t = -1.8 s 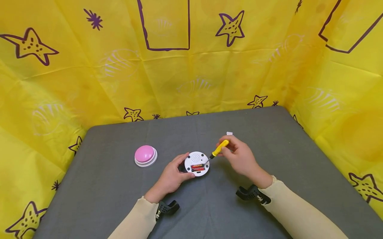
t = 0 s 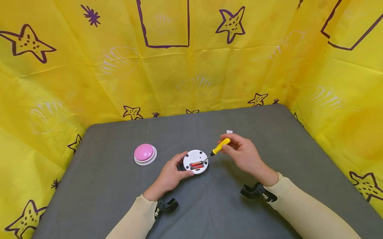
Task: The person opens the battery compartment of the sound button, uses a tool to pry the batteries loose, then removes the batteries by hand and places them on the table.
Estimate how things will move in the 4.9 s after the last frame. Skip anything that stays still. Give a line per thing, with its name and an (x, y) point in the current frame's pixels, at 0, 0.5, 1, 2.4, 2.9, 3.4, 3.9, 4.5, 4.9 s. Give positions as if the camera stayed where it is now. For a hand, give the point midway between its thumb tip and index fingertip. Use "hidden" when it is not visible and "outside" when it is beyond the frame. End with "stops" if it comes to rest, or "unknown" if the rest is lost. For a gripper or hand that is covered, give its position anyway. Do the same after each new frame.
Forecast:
yellow-handled screwdriver: (219, 148) (223, 150) (222, 152) (221, 152) (218, 154) (221, 148) (227, 148) (230, 148) (226, 150)
right hand: (218, 144) (226, 144) (227, 147) (227, 148) (224, 150) (227, 145) (233, 144) (236, 142) (231, 145)

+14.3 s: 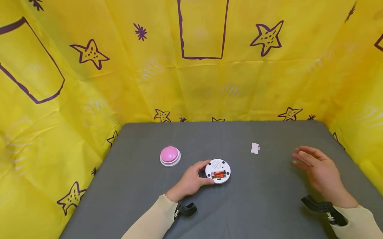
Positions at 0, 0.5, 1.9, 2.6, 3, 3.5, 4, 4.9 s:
red battery: (220, 173) (220, 173) (219, 173) (219, 173) (220, 174) (222, 173) (226, 167) (255, 150)
right hand: (300, 151) (259, 150) (224, 172) (221, 173) (222, 174) (224, 172) (227, 167) (259, 148)

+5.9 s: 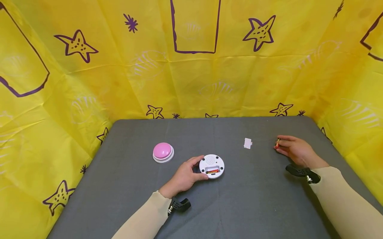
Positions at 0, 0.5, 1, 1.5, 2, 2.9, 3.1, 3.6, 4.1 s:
right hand: (276, 140) (277, 142) (276, 143) (277, 143) (284, 136) (249, 145) (241, 149) (228, 160) (219, 168)

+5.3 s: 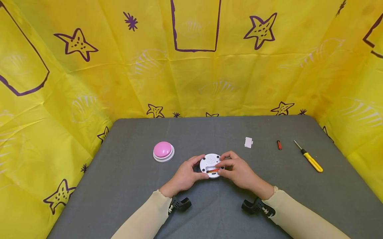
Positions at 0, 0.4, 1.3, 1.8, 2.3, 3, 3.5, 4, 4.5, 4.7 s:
red battery: (213, 171) (214, 171) (220, 163) (227, 155) (237, 153) (253, 143) (263, 141) (269, 141) (267, 143) (267, 143)
right hand: (215, 172) (215, 173) (220, 163) (227, 155) (238, 148) (253, 138) (260, 138) (267, 139) stops

